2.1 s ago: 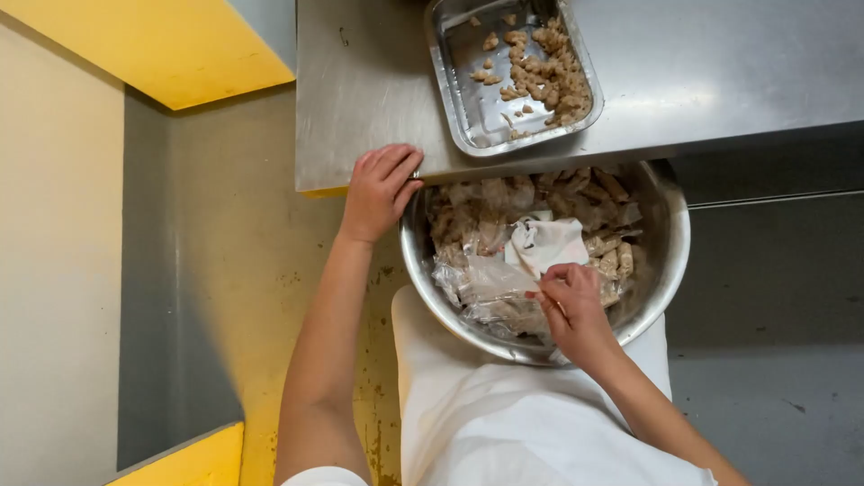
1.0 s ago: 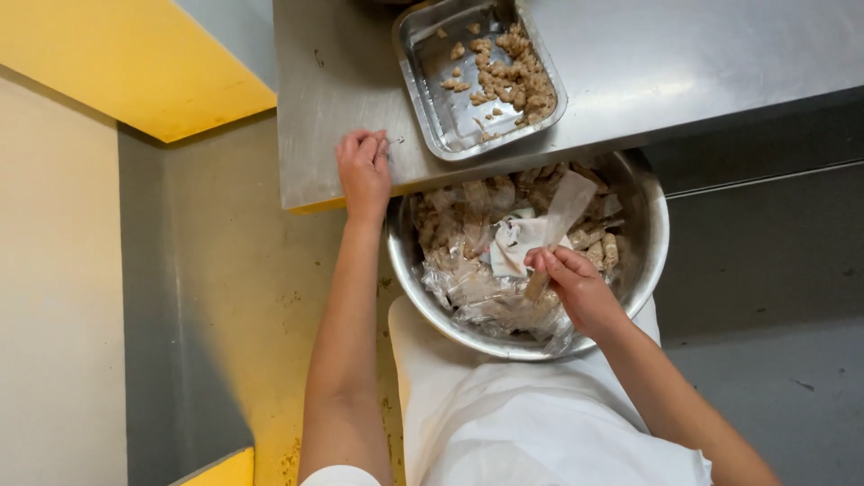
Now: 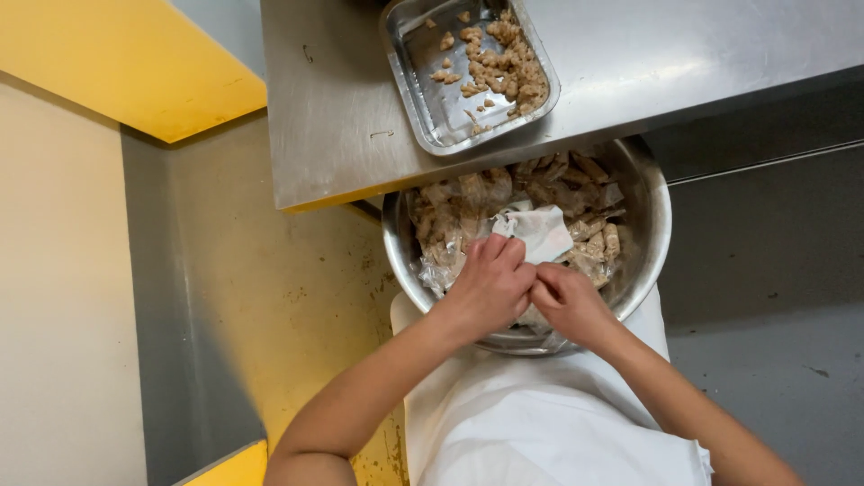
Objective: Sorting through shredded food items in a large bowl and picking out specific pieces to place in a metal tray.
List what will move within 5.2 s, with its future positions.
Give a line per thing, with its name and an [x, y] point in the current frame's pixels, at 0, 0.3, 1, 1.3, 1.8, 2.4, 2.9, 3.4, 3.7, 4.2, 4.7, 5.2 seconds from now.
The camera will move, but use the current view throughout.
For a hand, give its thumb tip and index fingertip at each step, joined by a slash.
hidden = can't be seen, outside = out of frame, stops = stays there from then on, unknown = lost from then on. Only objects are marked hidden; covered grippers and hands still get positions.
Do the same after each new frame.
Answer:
white patterned cloth: [536, 232] [536, 232] [536, 232] [536, 232] [536, 232] [536, 232] [558, 261] [503, 245] [487, 263] [470, 238] stops
plastic-wrapped meat roll: [535, 286] [606, 271] [496, 256] [519, 281] [526, 284] [570, 270] [554, 274] [543, 280] hidden hidden hidden hidden
plastic-wrapped meat roll: hidden hidden hidden hidden hidden hidden hidden hidden hidden [581, 226] [550, 262] [535, 272]
left hand: [528, 283]/[521, 287] [502, 183]/[499, 185] [523, 277]/[533, 288] [511, 262]/[518, 273] [522, 291]/[519, 288] [558, 268]/[556, 267] [558, 271]/[551, 259] [471, 255]/[448, 218] [518, 203]/[524, 202] [584, 246]/[584, 213] [550, 225]/[557, 247] [398, 186]/[379, 151]
right hand: [533, 281]/[533, 295] [610, 270]/[599, 292] [529, 259]/[514, 251] [517, 277]/[515, 269] [533, 278]/[527, 267] [556, 276]/[551, 267] [547, 271]/[541, 277] [544, 271]/[533, 274] [608, 200]/[604, 182] [583, 218]/[589, 229] [550, 256]/[534, 256] [541, 274]/[536, 287]

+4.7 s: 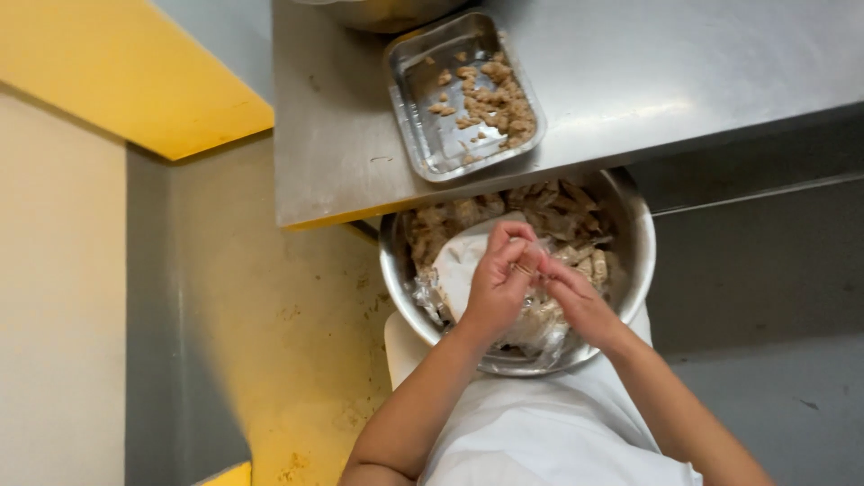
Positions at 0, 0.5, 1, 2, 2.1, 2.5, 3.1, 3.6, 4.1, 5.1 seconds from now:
plastic-wrapped meat roll: [537, 283] [525, 293] [515, 283] [532, 273] [508, 266] [511, 290] [509, 302] [507, 307] [515, 313] hidden
left hand: [536, 248]/[543, 269] [396, 208]/[380, 175] [509, 273]/[506, 278] [464, 224]/[456, 200] [513, 273]/[514, 263] [484, 257]/[494, 269] [498, 296]/[497, 299] [503, 303]/[506, 293] [469, 253]/[469, 236] [501, 316]/[511, 294]
right hand: [538, 277]/[523, 278] [530, 295]/[526, 308] [529, 259]/[526, 259] [525, 269]/[527, 274] [517, 273]/[514, 272] [512, 256]/[506, 264] [509, 296]/[507, 289] [507, 303]/[505, 297] [507, 287]/[500, 287] [544, 265]/[552, 248]

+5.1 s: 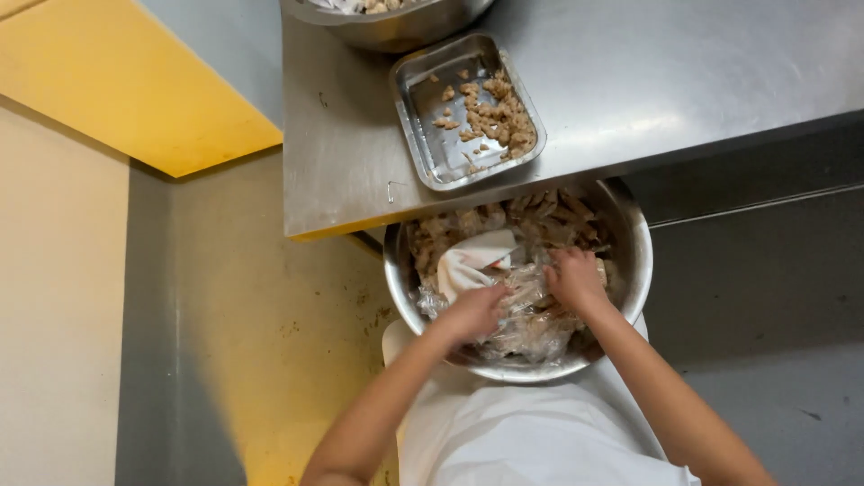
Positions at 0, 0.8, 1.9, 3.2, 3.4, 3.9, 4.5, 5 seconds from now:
plastic-wrapped meat roll: hidden [531, 305] [522, 291] [588, 312] [583, 301] [492, 276] [514, 292] [517, 319]
left hand: [505, 317]/[514, 296] [528, 235]/[535, 257] [519, 278]/[527, 273] [486, 242]/[478, 234] [459, 196]/[449, 153] [500, 292]/[507, 308] [506, 289]/[506, 283] [511, 312]/[510, 307]
right hand: [545, 269]/[552, 253] [532, 288]/[519, 299] [533, 263]/[532, 260] [581, 300]/[576, 312] [576, 294]/[577, 300] [518, 265]/[514, 264] [522, 292]/[519, 283] [517, 310]/[518, 297]

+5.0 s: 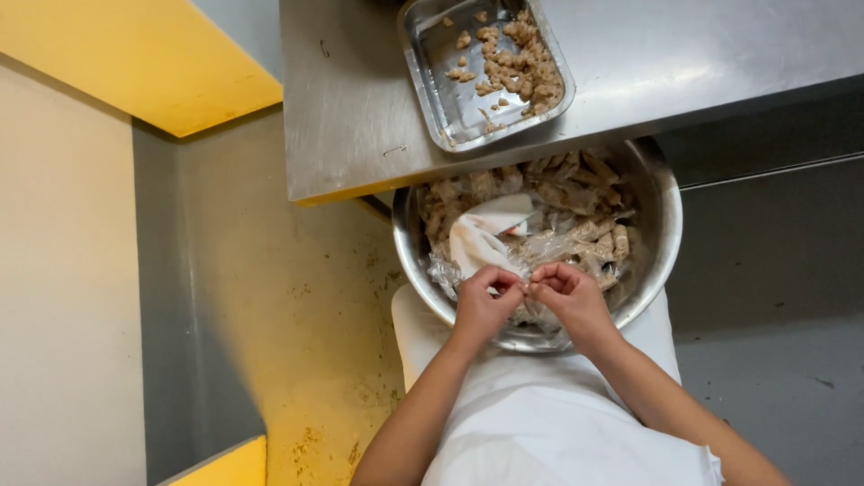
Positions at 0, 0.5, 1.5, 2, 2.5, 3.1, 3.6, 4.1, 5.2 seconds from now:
white patterned cloth: [483, 234] [483, 234] [487, 237] [454, 224] stops
plastic-wrapped meat roll: [528, 296] [532, 290] [546, 272] hidden hidden hidden hidden hidden hidden
plastic-wrapped meat roll: hidden hidden hidden hidden [566, 308] [537, 282] [532, 277] [542, 265] [523, 243]
left hand: [522, 288]/[520, 283] [521, 285]/[522, 281] [497, 251]/[474, 220] [506, 182]/[509, 145] [570, 220]/[588, 220] [401, 179]/[376, 146] [506, 250]/[517, 252] [545, 270]/[532, 279] [544, 272]/[552, 286]
right hand: [528, 286]/[529, 273] [532, 292]/[524, 291] [551, 256]/[541, 256] [573, 203]/[569, 198] [566, 244]/[550, 232] [541, 283]/[532, 295] [545, 248]/[545, 243] [546, 246]/[548, 260] [552, 230]/[545, 230]

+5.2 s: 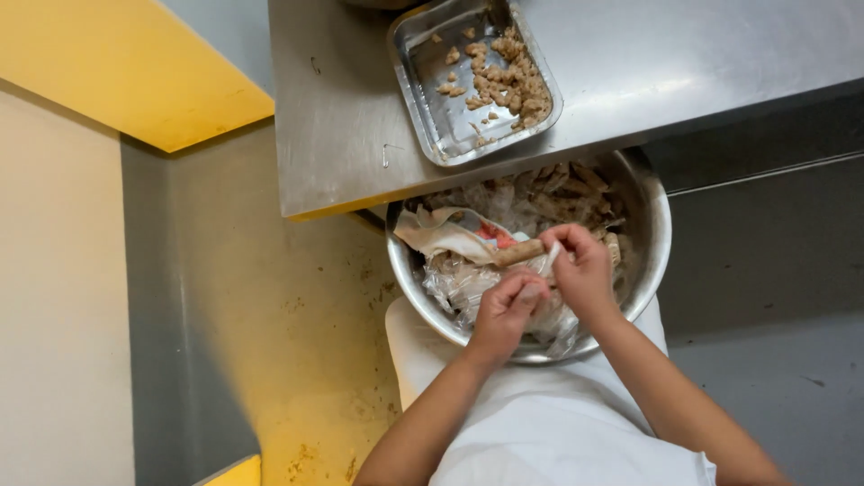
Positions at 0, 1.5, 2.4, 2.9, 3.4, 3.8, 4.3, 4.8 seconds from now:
white patterned cloth: [452, 235] [452, 235] [476, 262] [463, 254] [449, 247] stops
plastic-wrapped meat roll: [520, 252] [548, 286] [518, 318] hidden hidden hidden hidden hidden
plastic-wrapped meat roll: hidden hidden hidden hidden [553, 265] [529, 277] [527, 276] [519, 267]
left hand: [542, 281]/[550, 295] [544, 289]/[543, 287] [474, 273]/[485, 292] [510, 213]/[510, 189] [559, 213]/[576, 208] [527, 236]/[543, 255] [429, 179]/[427, 167] [421, 214]/[436, 209]
right hand: [548, 238]/[542, 239] [559, 284]/[550, 276] [511, 315]/[506, 324] [579, 228]/[589, 230] [559, 225]/[547, 215] [527, 277]/[506, 278] [528, 275]/[522, 288] [540, 247]/[534, 244]

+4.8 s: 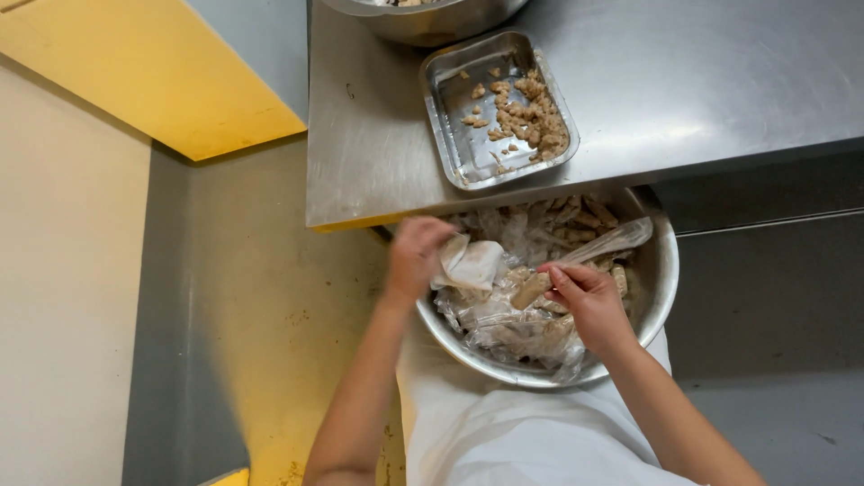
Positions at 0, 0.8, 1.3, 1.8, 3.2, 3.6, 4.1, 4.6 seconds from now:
white patterned cloth: [467, 263] [467, 263] [467, 263] [467, 263] [467, 263] [459, 256] [519, 291] [527, 308]
plastic-wrapped meat roll: [531, 290] [536, 293] [535, 290] [549, 294] [545, 314] [552, 325] [531, 326] [430, 10]
left hand: [440, 233]/[455, 230] [421, 185]/[425, 180] [527, 264]/[538, 276] [536, 300]/[526, 302] [540, 316]/[541, 312] [498, 281]/[500, 279] [487, 273]/[499, 295] [495, 166]/[465, 98]
right hand: [552, 273]/[547, 269] [546, 273]/[538, 274] [541, 288]/[528, 303] [562, 280]/[560, 271] [543, 311]/[535, 304] [546, 298]/[537, 298] [532, 321]/[526, 328] [565, 245]/[565, 236]

